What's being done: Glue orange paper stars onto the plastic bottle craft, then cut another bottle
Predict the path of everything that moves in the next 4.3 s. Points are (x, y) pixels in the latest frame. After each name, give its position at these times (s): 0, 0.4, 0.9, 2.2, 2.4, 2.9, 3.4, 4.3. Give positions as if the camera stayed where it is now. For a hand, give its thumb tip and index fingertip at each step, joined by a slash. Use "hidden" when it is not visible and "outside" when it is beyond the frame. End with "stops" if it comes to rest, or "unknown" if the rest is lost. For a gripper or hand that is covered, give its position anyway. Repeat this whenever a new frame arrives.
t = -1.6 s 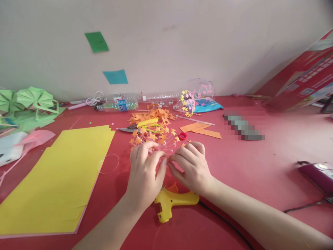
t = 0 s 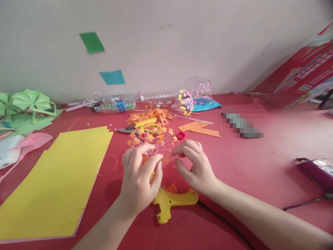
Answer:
left hand: (156, 162)/(162, 156) (158, 163)/(160, 158) (155, 164)/(160, 156) (154, 162)/(158, 158) (152, 163)/(156, 160) (150, 163)/(149, 176) (142, 163)/(138, 155) (158, 177)/(157, 169)
right hand: (178, 158)/(173, 158) (174, 163)/(170, 160) (180, 163)/(173, 157) (186, 149)/(185, 153) (194, 137)/(193, 141) (183, 145)/(183, 146) (187, 142)/(188, 144) (175, 171)/(176, 177)

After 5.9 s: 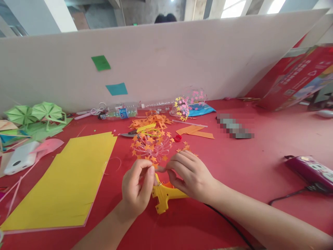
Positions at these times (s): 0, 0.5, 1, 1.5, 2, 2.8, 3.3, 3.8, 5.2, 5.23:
yellow hot glue gun: (164, 194) (164, 194) (164, 194) (163, 192) (178, 174) (175, 183) (179, 178) (183, 167) (181, 174) (181, 174)
orange paper star: (160, 169) (160, 167) (149, 164) (135, 147) (148, 160) (158, 168) (165, 174) (162, 167) (144, 155) (144, 155)
left hand: (151, 169)/(154, 169) (154, 170)/(156, 170) (145, 167)/(148, 167) (132, 151)/(134, 152) (144, 164)/(149, 161) (167, 182)/(165, 194) (163, 175)/(166, 184) (158, 170)/(160, 179) (143, 158)/(146, 166) (143, 158)/(146, 166)
right hand: (171, 169)/(166, 173) (168, 169)/(167, 175) (181, 167)/(183, 175) (177, 201)/(169, 188) (174, 180)/(180, 180) (172, 185)/(172, 179) (172, 182)/(175, 180) (173, 172)/(179, 175) (171, 181)/(184, 187) (171, 181)/(184, 187)

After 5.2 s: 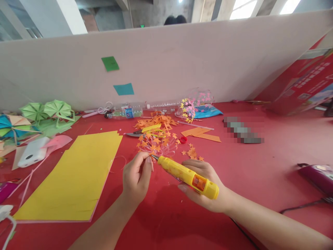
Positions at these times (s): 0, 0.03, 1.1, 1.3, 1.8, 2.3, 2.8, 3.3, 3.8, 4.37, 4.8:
yellow hot glue gun: (187, 176) (187, 176) (168, 194) (167, 195) (171, 193) stops
orange paper star: (150, 155) (150, 155) (149, 155) (161, 161) (172, 174) (177, 153) (174, 160) (173, 168) (172, 166) (172, 164) (171, 162)
left hand: (149, 158)/(152, 166) (149, 158)/(152, 166) (147, 155)/(150, 165) (159, 161)/(161, 172) (170, 174)/(169, 185) (167, 169)/(170, 161) (168, 164)/(169, 159) (166, 164)/(170, 163) (166, 164)/(171, 164) (166, 164)/(170, 163) (165, 162)/(165, 154)
right hand: (177, 183)/(190, 190) (177, 183)/(190, 189) (177, 201)/(172, 193) (173, 191)/(171, 187) (178, 172)/(176, 175) (182, 155)/(181, 157) (180, 161)/(180, 164) (181, 171)/(178, 175) (179, 168)/(177, 171) (179, 167)/(176, 170) (183, 163)/(178, 163)

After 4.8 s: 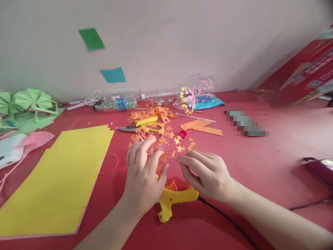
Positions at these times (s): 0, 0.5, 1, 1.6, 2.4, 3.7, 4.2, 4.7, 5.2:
plastic bottle craft with orange stars: (157, 146) (158, 145) (158, 145) (155, 144) (157, 149) (151, 153) (159, 153) (150, 144) (150, 143)
left hand: (162, 162)/(163, 153) (160, 161)/(165, 158) (159, 163)/(168, 160) (157, 162)/(165, 154) (131, 142)/(131, 147) (127, 136)/(143, 137) (123, 135)/(143, 133) (129, 135)/(141, 139) unknown
right hand: (184, 164)/(178, 165) (179, 167)/(173, 167) (174, 163)/(173, 163) (175, 160)/(173, 162) (197, 137)/(196, 138) (173, 159)/(172, 133) (180, 160)/(174, 130) (172, 155)/(172, 132) (195, 137)/(189, 128)

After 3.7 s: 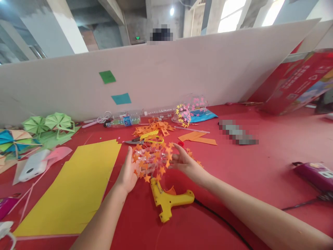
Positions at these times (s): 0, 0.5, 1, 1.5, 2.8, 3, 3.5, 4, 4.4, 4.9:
plastic bottle craft with orange stars: (152, 161) (158, 160) (151, 153) stops
orange paper star: hidden hidden hidden hidden hidden hidden (184, 152) (168, 177) (168, 177) (147, 162)
right hand: (172, 166)/(170, 144) (177, 167)/(171, 142) (170, 163)/(171, 143) (190, 147)/(185, 139) (184, 158)/(184, 160) (185, 158)/(186, 161) (186, 149)/(188, 155) (173, 183)/(168, 184) (172, 177)/(170, 179) (174, 186)/(172, 188)

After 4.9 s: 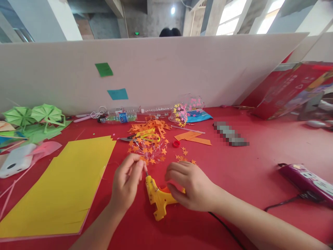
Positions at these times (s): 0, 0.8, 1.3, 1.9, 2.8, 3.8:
yellow hot glue gun: (162, 198) (175, 180) (175, 175) (175, 175) (174, 175) (161, 195)
orange paper star: (144, 159) (136, 149) (143, 156) (144, 156) (144, 156) (130, 146)
left hand: (142, 161)/(143, 170) (136, 153)/(137, 158) (145, 158)/(145, 168) (146, 159)/(145, 168) (145, 159)/(145, 168) (129, 152)/(132, 156)
right hand: (170, 184)/(168, 186) (174, 186)/(171, 180) (171, 183)/(180, 186) (171, 181)/(182, 186) (171, 182)/(183, 187) (169, 202)/(169, 198)

